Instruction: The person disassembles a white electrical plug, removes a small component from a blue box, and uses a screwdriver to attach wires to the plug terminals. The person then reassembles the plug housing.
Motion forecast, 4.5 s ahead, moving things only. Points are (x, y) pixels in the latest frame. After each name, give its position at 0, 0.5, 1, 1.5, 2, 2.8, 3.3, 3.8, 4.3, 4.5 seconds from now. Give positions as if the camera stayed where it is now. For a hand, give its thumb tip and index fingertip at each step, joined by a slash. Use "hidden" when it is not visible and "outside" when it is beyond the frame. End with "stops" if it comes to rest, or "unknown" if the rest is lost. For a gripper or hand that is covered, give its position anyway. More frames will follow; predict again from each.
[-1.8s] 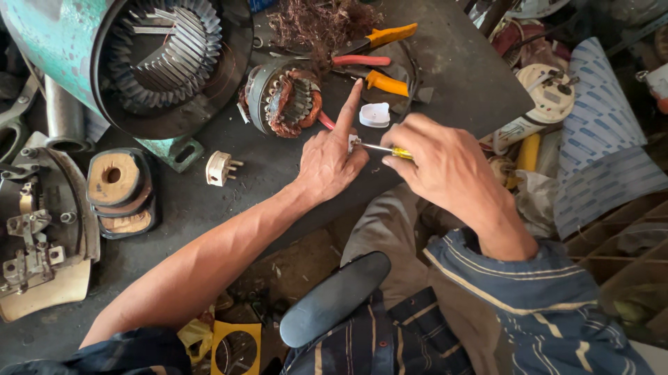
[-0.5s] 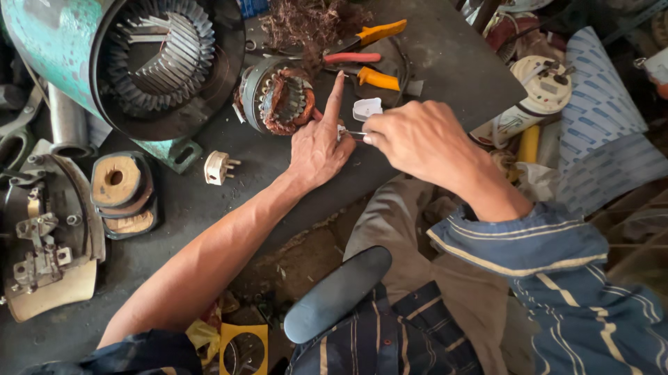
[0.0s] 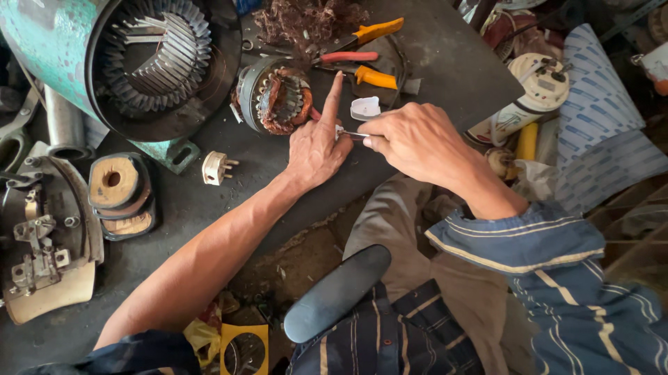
yellow-handled screwdriver: (365, 135) (392, 159) (411, 168) (411, 169) (415, 161) (403, 160) (403, 157) (404, 152) (410, 149) (409, 150)
white plug base with terminals: (338, 131) (342, 127) (343, 128) (342, 128) (342, 128) (343, 129) (343, 129) (353, 124) stops
left hand: (343, 140)/(331, 74) (347, 136)/(339, 72) (348, 137)/(341, 74) (347, 137)/(341, 76) (346, 136)/(342, 75) (348, 138)/(345, 75) (349, 137)/(344, 75) (364, 134)/(352, 73) (364, 132)/(351, 68) (363, 132)/(352, 68)
right hand: (368, 141)/(366, 132) (365, 170)/(365, 148) (394, 158)/(396, 151) (389, 164)/(393, 158) (386, 159)/(395, 151) (389, 164)/(396, 159) (390, 160)/(398, 154) (392, 153)/(398, 149) (390, 156)/(402, 148) (387, 157)/(399, 150)

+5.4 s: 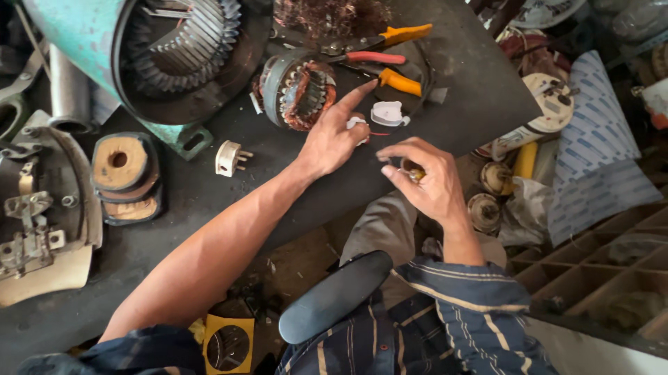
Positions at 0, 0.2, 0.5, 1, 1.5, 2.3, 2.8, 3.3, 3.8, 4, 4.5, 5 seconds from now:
yellow-handled screwdriver: (413, 172) (414, 162) (401, 154) (394, 149) (391, 154) (402, 151) (420, 145) (402, 165) (404, 166) (406, 167) (402, 158) (381, 152)
white plug base with terminals: (357, 125) (357, 139) (354, 137) (351, 135) (352, 135) (355, 136) (356, 137) (358, 139) stops
left hand: (363, 132)/(370, 78) (364, 125)/(375, 88) (366, 98)/(380, 92) (352, 91)/(379, 99) (353, 89)/(380, 98) (356, 90)/(381, 97) (360, 94)/(383, 100) (363, 95)/(384, 99) (366, 101)/(382, 98) stops
right hand: (391, 168)/(387, 154) (391, 156)/(379, 148) (372, 148)/(375, 138) (372, 137)/(372, 128) (373, 136)/(371, 129) (374, 142)/(384, 123) (412, 154)/(414, 128) (402, 168)/(394, 156) (401, 167)/(394, 155) (403, 168)/(395, 157) (395, 156)/(393, 150) (386, 165)/(388, 154)

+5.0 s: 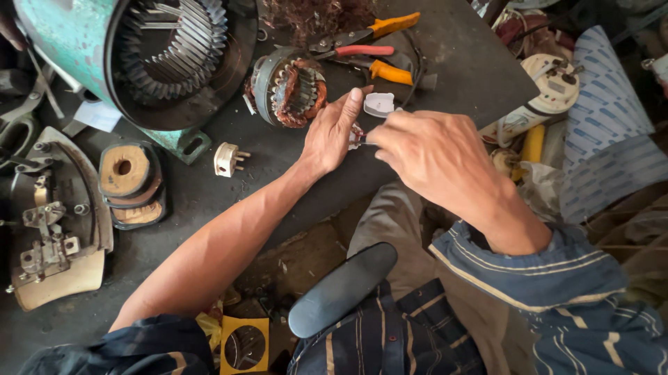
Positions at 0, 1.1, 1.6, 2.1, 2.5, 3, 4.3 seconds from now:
yellow-handled screwdriver: (372, 144) (364, 132) (386, 129) (379, 139) (371, 144) (370, 154) (364, 150)
white plug base with terminals: (355, 136) (348, 130) (346, 129) (344, 130) (342, 130) (338, 133) (333, 136)
black cable with red wire: (420, 73) (420, 73) (419, 70) (417, 73) (415, 76) (411, 78) (403, 86)
left hand: (353, 91)/(369, 91) (343, 85)/(365, 90) (335, 79)/(368, 89) (330, 78)/(369, 86) (328, 80)/(366, 90) (322, 80)/(366, 90) (320, 84)/(367, 94)
right hand: (378, 156)/(379, 145) (378, 129)/(372, 123) (369, 133)/(370, 121) (373, 130)/(365, 125) (373, 133)/(362, 127) (374, 138)/(358, 128) (362, 142)/(355, 133)

